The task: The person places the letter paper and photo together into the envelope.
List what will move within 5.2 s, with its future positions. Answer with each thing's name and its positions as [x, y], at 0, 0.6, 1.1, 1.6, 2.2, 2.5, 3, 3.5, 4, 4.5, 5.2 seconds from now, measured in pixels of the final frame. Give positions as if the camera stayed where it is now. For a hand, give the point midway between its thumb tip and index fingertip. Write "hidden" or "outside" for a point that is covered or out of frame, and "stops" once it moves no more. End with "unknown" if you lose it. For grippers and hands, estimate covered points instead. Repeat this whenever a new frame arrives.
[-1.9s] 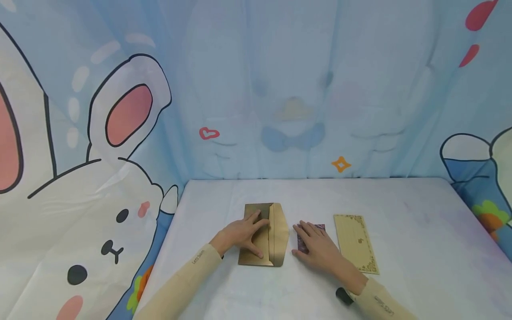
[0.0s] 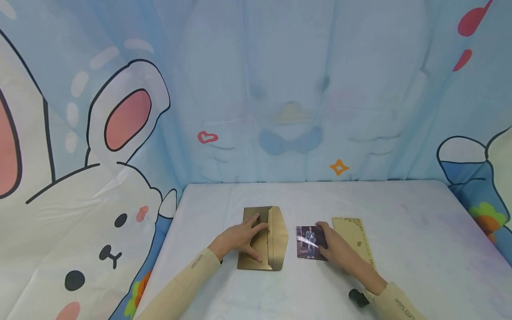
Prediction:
small photo print: [311, 243] [309, 245] [305, 245] [300, 243] [291, 242] [289, 241] [285, 241] [280, 241] [276, 241] [274, 241] [271, 243]
right hand: [330, 232] [330, 232] [325, 231] [320, 230] [313, 229] [311, 228] [307, 227] [302, 227] [298, 227] [293, 227] [288, 227]

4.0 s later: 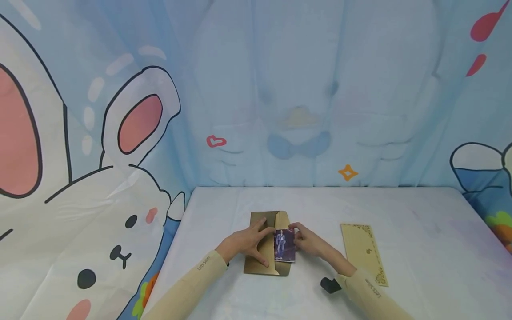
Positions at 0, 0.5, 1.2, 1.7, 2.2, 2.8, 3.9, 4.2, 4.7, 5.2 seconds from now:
right hand: [305, 232] [300, 232] [295, 232] [292, 232] [290, 231] [288, 233] [295, 229] [301, 231] [317, 233] [329, 234]

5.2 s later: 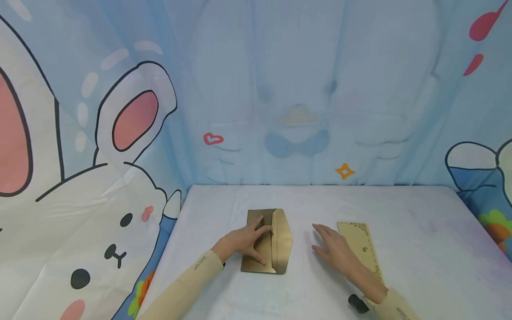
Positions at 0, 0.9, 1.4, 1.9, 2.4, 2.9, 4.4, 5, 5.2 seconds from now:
folded cream letter paper with ornate border: [361, 250] [361, 250] [361, 250] [359, 252] [358, 251] [358, 251] [352, 250] [341, 247] [337, 246]
right hand: [326, 232] [348, 233] [362, 236] [368, 240] [372, 239] [378, 242] [378, 239] [366, 237] [362, 236]

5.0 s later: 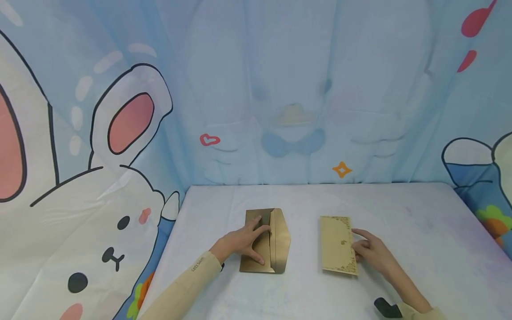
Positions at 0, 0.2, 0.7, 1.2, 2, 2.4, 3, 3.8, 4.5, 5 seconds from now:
folded cream letter paper with ornate border: [338, 245] [335, 245] [326, 243] [318, 242] [307, 243] [300, 242] [294, 242] [285, 238] [280, 238] [278, 240]
right hand: [364, 235] [360, 234] [352, 232] [344, 231] [332, 232] [326, 231] [319, 230] [310, 226] [302, 227] [298, 229]

